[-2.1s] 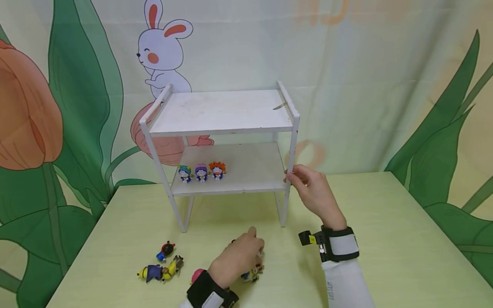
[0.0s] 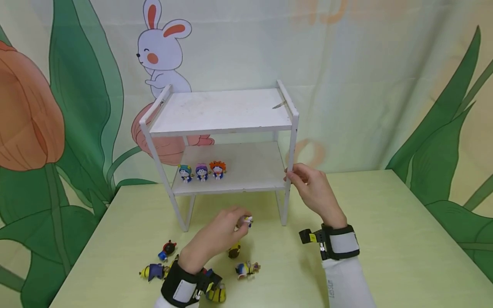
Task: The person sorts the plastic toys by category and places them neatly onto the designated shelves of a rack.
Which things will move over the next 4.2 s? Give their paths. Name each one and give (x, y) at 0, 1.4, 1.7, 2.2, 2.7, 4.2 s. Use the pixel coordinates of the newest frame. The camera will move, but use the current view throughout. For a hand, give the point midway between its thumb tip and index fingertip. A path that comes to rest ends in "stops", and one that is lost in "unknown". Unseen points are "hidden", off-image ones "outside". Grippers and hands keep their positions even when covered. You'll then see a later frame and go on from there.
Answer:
white-haired doll figurine: (247, 222) (249, 197) (246, 177) (242, 165) (239, 165) (238, 171)
left hand: (245, 213) (245, 189) (242, 173) (239, 161) stops

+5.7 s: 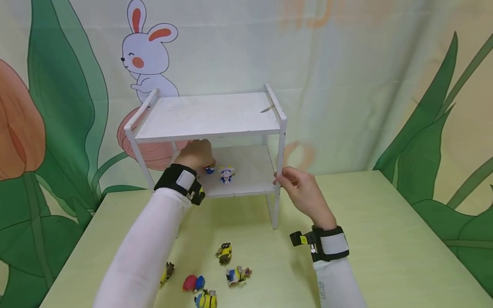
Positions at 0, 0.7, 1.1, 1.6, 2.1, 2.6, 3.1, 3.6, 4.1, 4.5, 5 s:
orange-haired doll figurine: (210, 166) (210, 167) (210, 169) (210, 173) stops
left hand: (209, 160) (214, 162) (212, 165) (212, 169) (213, 171) (213, 172) (217, 167) (207, 169) (185, 180) (170, 201) (180, 232)

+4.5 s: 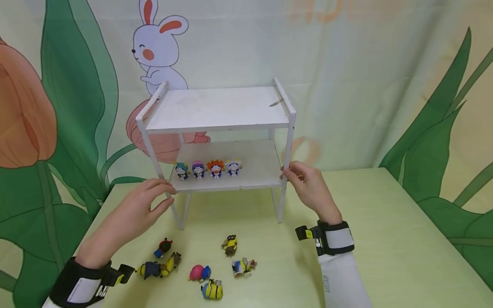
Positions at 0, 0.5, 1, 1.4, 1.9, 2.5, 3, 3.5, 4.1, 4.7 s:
pink-haired doll figurine: (200, 273) (200, 273) (200, 273) (201, 273) (201, 273) (204, 241) (222, 208) (245, 173) (256, 153) (256, 162)
left hand: (178, 193) (187, 224) (199, 261) (202, 264) (205, 262) (208, 232) (224, 205) (245, 173) (253, 153) (253, 162)

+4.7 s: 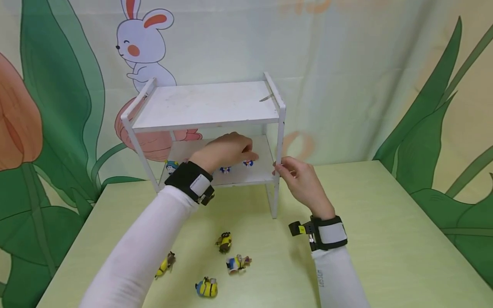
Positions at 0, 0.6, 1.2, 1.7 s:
left hand: (245, 159) (245, 162) (246, 163) (252, 145)

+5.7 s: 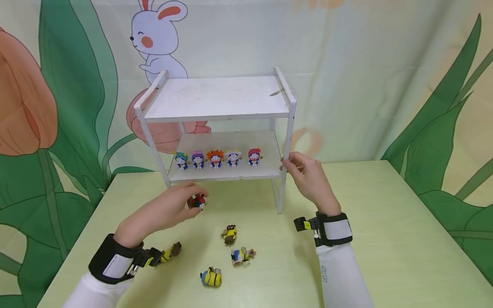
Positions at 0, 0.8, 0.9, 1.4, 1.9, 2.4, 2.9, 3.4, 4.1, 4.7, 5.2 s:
black-haired doll figurine: (198, 202) (265, 156) (269, 153) (276, 153) stops
left hand: (205, 199) (262, 158) (266, 156) (271, 155) (272, 155) (273, 151) (273, 152) (262, 153) (233, 202) (227, 215) (232, 226)

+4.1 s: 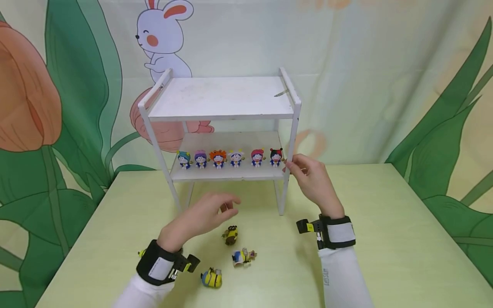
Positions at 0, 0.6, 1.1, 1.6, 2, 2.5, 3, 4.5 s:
yellow and brown minion toy: (231, 235) (231, 236) (232, 233) (227, 228) (220, 223) (213, 223) (200, 218) (166, 90)
left hand: (235, 203) (228, 216) (233, 227) (227, 221) (223, 216) (218, 215) (204, 210) (176, 95)

